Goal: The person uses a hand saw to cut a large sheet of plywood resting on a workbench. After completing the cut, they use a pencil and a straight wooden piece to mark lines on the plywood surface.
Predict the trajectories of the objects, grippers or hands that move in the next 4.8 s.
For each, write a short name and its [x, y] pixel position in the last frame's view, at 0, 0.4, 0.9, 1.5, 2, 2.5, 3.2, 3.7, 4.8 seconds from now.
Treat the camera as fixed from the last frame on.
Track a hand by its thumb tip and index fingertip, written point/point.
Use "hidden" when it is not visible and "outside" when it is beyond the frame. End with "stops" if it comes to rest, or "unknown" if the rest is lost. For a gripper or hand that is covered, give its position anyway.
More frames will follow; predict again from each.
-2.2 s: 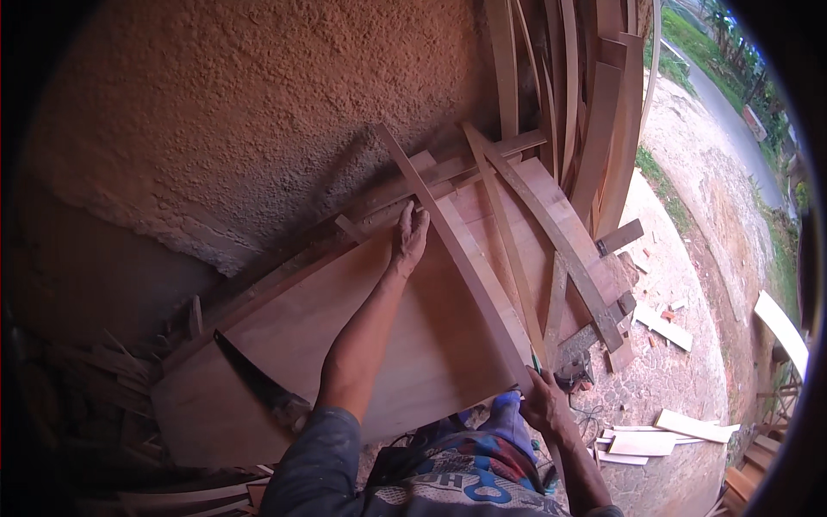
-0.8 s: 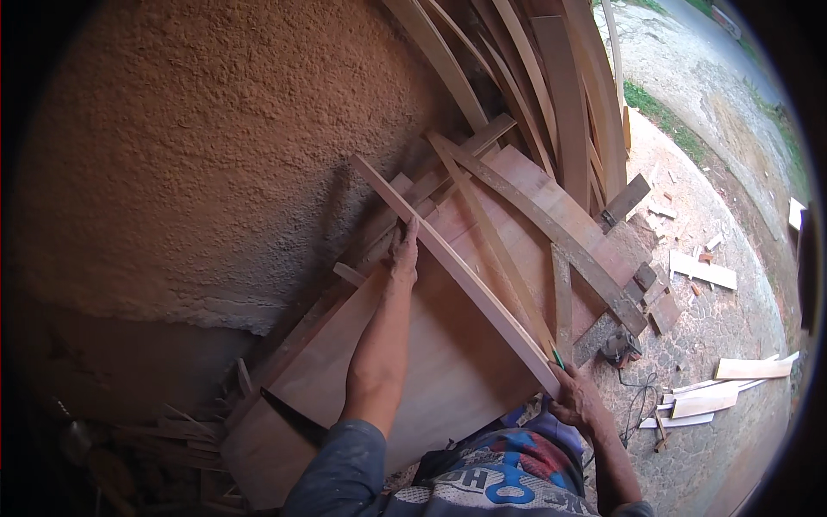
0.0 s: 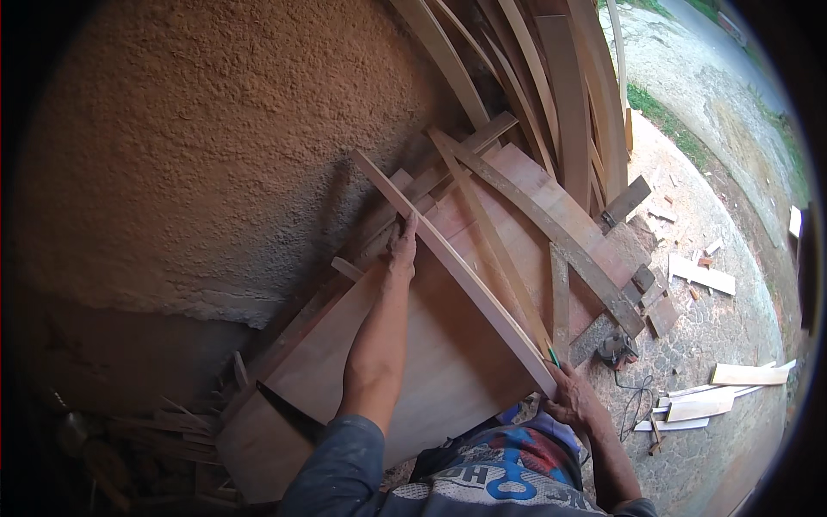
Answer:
long straight wooden plank: [470, 284] [472, 284] [484, 292] [490, 295] [504, 292] [487, 291] [437, 298] [449, 295] [377, 276]
green pencil: [554, 357] [553, 354] [555, 352] [555, 351] [572, 334] [581, 312] [521, 285] [542, 283] [416, 205]
left hand: [412, 213]/[405, 212] [414, 215]/[402, 216] [417, 214]/[409, 210] [419, 213]/[414, 213] [418, 213]/[394, 210] [414, 275]/[415, 255] [351, 299]/[349, 283] [366, 295]/[367, 281] [331, 337]/[324, 329]
right hand: [545, 404]/[546, 361] [545, 404]/[547, 360] [550, 401]/[548, 357] [549, 399]/[548, 356] [575, 386]/[570, 349] [596, 350]/[580, 326] [539, 319]/[522, 294] [556, 317]/[541, 291] [448, 218]/[433, 219]

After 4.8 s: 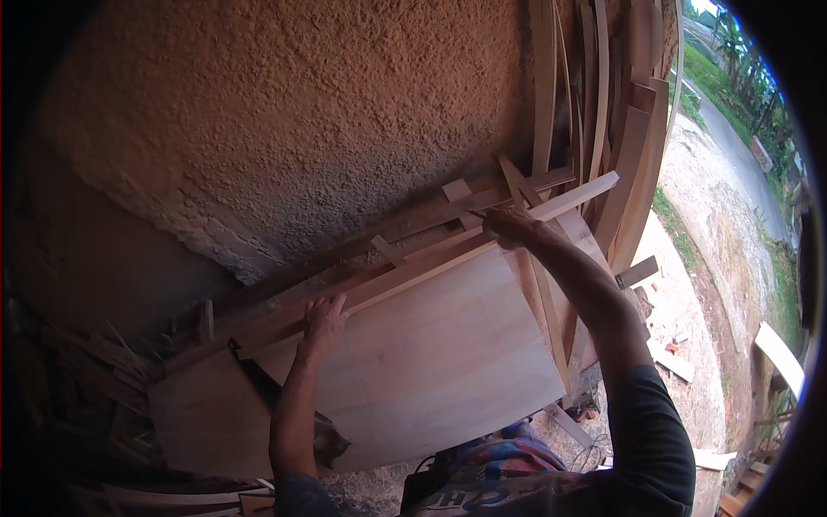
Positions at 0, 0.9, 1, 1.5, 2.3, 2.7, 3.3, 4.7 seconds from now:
green pencil: [478, 215] [467, 217] stops
left hand: [346, 313]/[341, 303] [351, 307]/[346, 293] [351, 307]/[347, 292] [447, 254]/[450, 240] stops
right hand: [503, 237]/[489, 233] [497, 234]/[488, 233] [497, 234]/[487, 234] [493, 235]/[485, 233] stops

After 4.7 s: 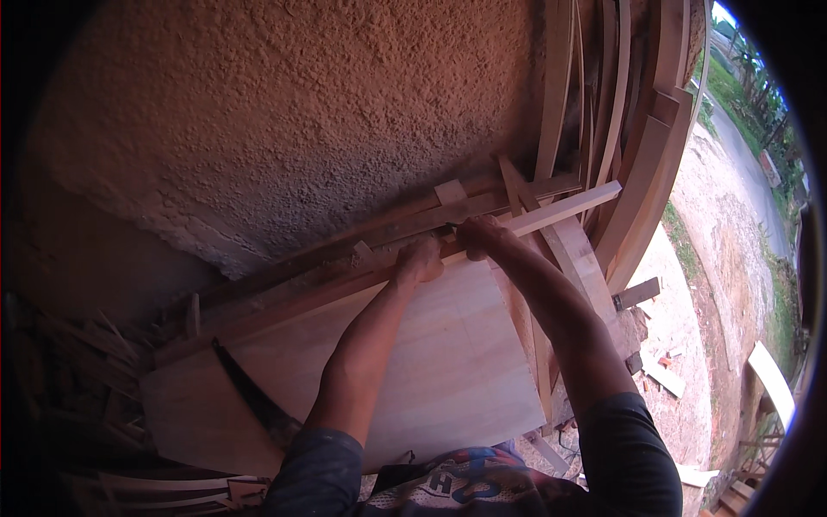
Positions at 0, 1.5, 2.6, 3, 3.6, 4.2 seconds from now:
green pencil: [452, 225] [455, 225] [470, 198] [475, 262] [460, 261] [456, 216]
left hand: [432, 260]/[442, 246] [434, 262]/[442, 251] [444, 261]/[443, 255] [462, 238]/[455, 243] [465, 237]/[459, 244] [450, 251]/[439, 232]
right hand: [480, 250]/[471, 246] [482, 249]/[476, 244] [485, 238]/[482, 220] [517, 273]/[484, 260] [477, 269]/[462, 263] [471, 248]/[463, 227]

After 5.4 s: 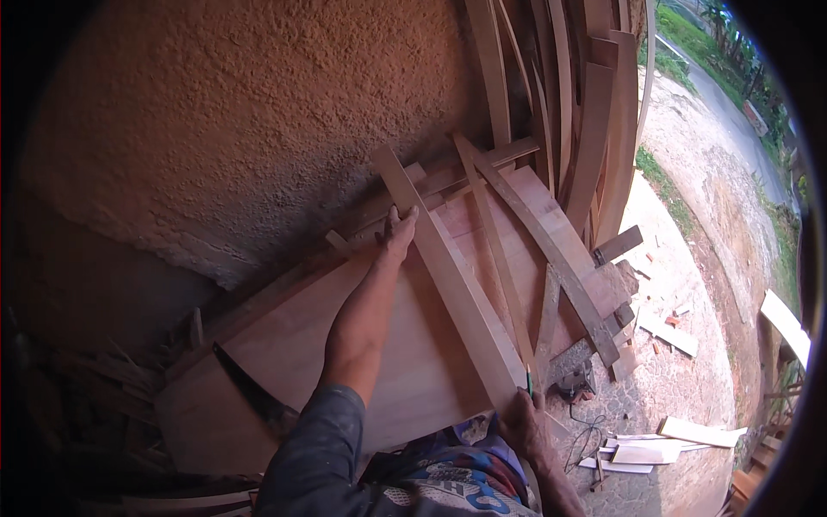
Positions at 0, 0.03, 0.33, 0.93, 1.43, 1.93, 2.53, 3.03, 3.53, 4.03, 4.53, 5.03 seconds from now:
long straight wooden plank: [468, 304] [468, 303] [462, 299] [460, 292] [458, 290] [460, 289] [460, 289] [465, 269] [471, 258] [474, 259] [465, 269] [472, 272]
green pencil: [530, 381] [528, 380] [529, 378] [533, 375] [534, 373] [534, 371] [536, 371] [480, 303] [424, 239] [427, 237] [489, 281] [560, 346]
left hand: [411, 206]/[396, 206] [411, 206]/[395, 205] [409, 205]/[395, 204] [411, 204]/[395, 205] [414, 203]/[393, 205] [415, 203]/[396, 205] [417, 203]/[395, 206] [430, 203]/[404, 208] [430, 205]/[407, 212] [431, 205]/[404, 212] [432, 204]/[406, 211] [390, 215]/[378, 212]
right hand: [499, 423]/[520, 389] [498, 422]/[519, 388] [500, 420]/[521, 385] [506, 417]/[525, 382] [506, 417]/[526, 383] [507, 416]/[527, 382] [509, 415]/[529, 381] [446, 296]/[442, 262] [426, 259]/[424, 237] [426, 258]/[426, 238] [475, 324]/[479, 297] [531, 392]/[555, 370]

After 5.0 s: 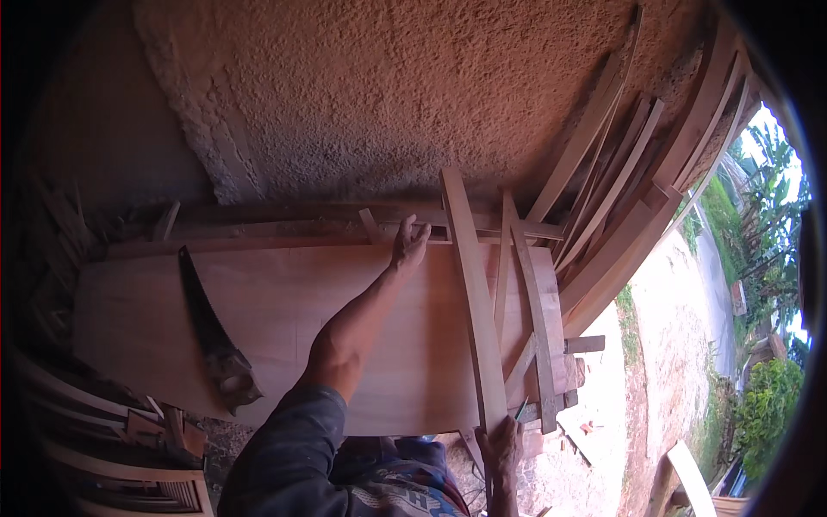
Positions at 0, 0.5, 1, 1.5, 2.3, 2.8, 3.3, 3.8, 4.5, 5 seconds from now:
long straight wooden plank: [481, 317] [460, 313] [361, 307] [343, 273] [350, 289] [348, 290] [354, 282] [355, 267] [336, 250] [206, 258]
green pencil: [521, 410] [530, 405] [456, 347] [444, 314] [434, 315] [433, 315] [441, 314] [454, 311] [347, 305] [260, 297]
left hand: [439, 232]/[427, 222] [374, 400]/[365, 385] [309, 438]/[301, 427] [245, 430]/[238, 420] unknown
right hand: [481, 437]/[507, 428] [493, 434]/[513, 417] [437, 389]/[448, 363] [427, 354]/[436, 328] [414, 354]/[427, 326] [413, 353]/[426, 326] [423, 353]/[435, 327] [440, 348]/[447, 324] [415, 328]/[422, 314] [255, 333]/[264, 312]

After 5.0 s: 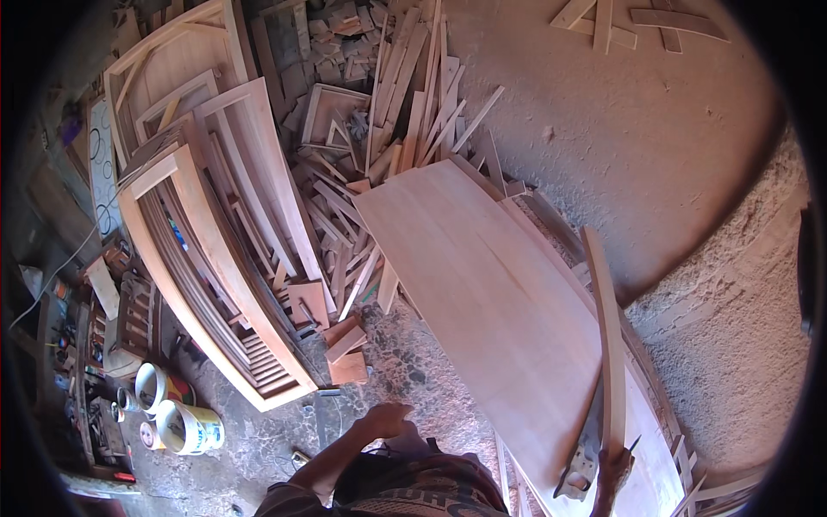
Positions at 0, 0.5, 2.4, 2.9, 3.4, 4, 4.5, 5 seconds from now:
long straight wooden plank: [612, 362] [561, 312] [476, 205] [484, 221] [478, 210] [549, 365] [615, 468] outside
green pencil: [633, 445] [601, 379] [511, 217] [510, 222] [506, 211] [548, 297] [645, 476] hidden
left hand: [411, 424]/[409, 413] [392, 387]/[390, 372] [448, 185]/[459, 179] [442, 188]/[456, 180] [444, 180]/[457, 170] [458, 245]/[476, 230] [600, 379]/[639, 360] [695, 504]/[721, 497]
right hand: [602, 456]/[620, 450] [566, 395]/[586, 390] [487, 233]/[503, 224] [482, 232]/[500, 225] [483, 228]/[497, 216] [518, 329]/[537, 314] [605, 489]/[634, 481] outside

